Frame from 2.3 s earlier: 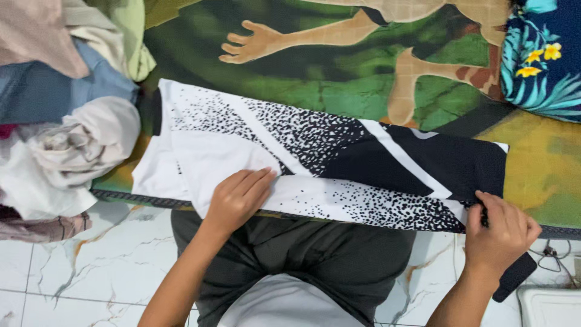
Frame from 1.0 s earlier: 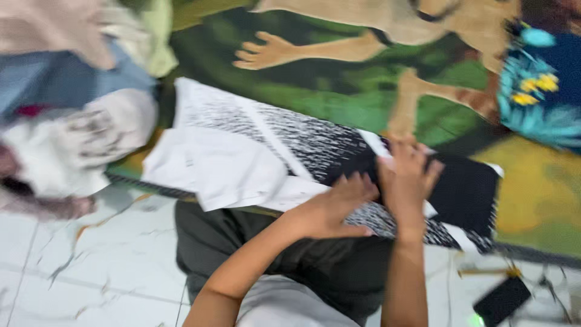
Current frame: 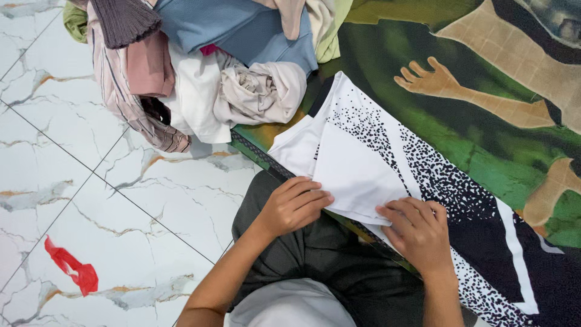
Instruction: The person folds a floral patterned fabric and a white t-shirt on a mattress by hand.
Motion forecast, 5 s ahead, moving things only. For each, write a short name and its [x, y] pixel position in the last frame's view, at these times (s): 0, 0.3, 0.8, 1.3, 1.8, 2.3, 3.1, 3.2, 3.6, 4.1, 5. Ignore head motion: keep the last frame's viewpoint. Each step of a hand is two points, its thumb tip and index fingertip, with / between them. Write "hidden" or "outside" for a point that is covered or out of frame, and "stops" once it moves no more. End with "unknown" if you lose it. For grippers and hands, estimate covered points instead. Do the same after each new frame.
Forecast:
black and white speckled t-shirt: [440, 204] [435, 209] [435, 213] [438, 215] [435, 207] [430, 209] [430, 209] [430, 209] [458, 219] [457, 209] [455, 213]
left hand: [319, 208]/[329, 197] [316, 221]/[323, 215] [342, 98]/[321, 94] [377, 135]/[377, 107] [424, 222]/[439, 216] [462, 241]/[479, 228] [447, 284]/[474, 278] [412, 266]/[430, 264] [320, 207]/[338, 200] [355, 134]/[355, 133] [423, 203]/[429, 160]
right hand: [383, 226]/[382, 209] [382, 239]/[381, 224] [376, 236]/[370, 218] [449, 272]/[457, 263] outside/[560, 324] outside outside [570, 304]/outside [388, 237]/[384, 221] [430, 177]/[429, 167] [457, 219]/[491, 193]

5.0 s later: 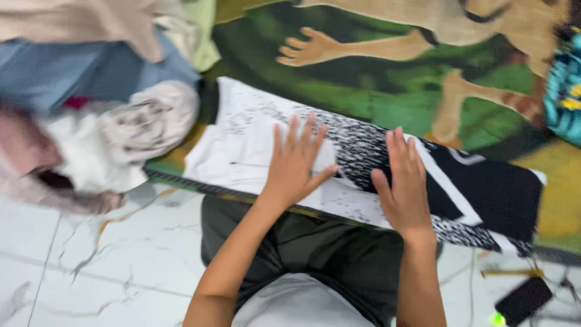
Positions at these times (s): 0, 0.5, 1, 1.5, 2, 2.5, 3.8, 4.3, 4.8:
black and white speckled t-shirt: [363, 168] [327, 167] [338, 167] [299, 155] [291, 151] [280, 149] [297, 144] [507, 100] [385, 147]
left hand: [339, 170]/[327, 128] [395, 195]/[398, 154] [340, 152]/[367, 148] [257, 140]/[256, 123] [222, 122]/[226, 108] [279, 130]/[269, 102] [229, 170]/[225, 154] [308, 161]/[333, 148] [302, 163]/[309, 155]
right hand: [367, 173]/[384, 137] [495, 202]/[531, 209] [437, 180]/[446, 191] [335, 246]/[332, 193] [371, 235]/[364, 206] [301, 139]/[312, 113] [370, 142]/[369, 135] [506, 123]/[514, 79] [320, 226]/[311, 203]

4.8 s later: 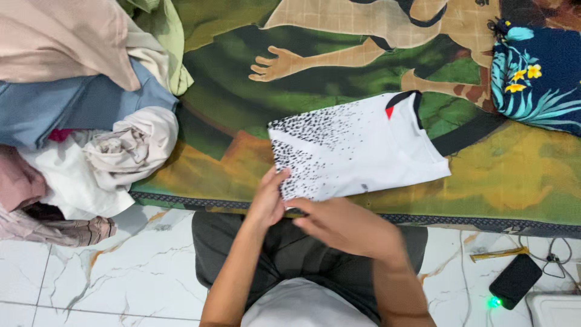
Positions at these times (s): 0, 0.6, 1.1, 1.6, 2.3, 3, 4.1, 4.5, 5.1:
black and white speckled t-shirt: [356, 148] [314, 155] [309, 161] [312, 161] [309, 166] [309, 166] [334, 185] [360, 209] outside
left hand: [284, 173]/[290, 165] [311, 168]/[291, 130] [306, 213]/[305, 196] [302, 215]/[303, 203] [243, 144]/[215, 125] [254, 191]/[223, 174] [251, 201]/[269, 207] [307, 209]/[321, 207] outside
right hand: [303, 226]/[294, 206] [296, 137]/[297, 112] [391, 175]/[393, 167] [398, 197]/[404, 190] [366, 122]/[374, 102] [365, 193]/[374, 171] [335, 236]/[333, 220] [393, 253]/[392, 222] outside

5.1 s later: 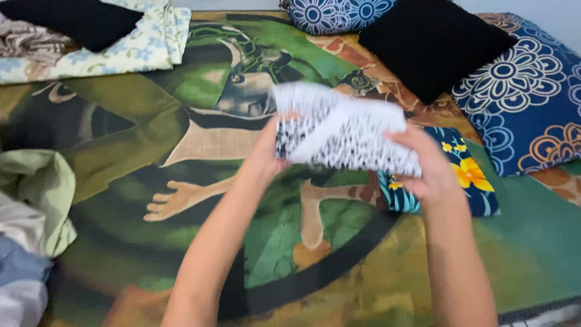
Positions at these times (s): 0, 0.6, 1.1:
black and white speckled t-shirt: [343, 130] [317, 160] [317, 152]
left hand: [294, 113]/[308, 114] [293, 184]/[290, 196] [262, 225]/[261, 227]
right hand: [390, 150]/[385, 125] [357, 194]/[361, 190] [343, 221]/[351, 206]

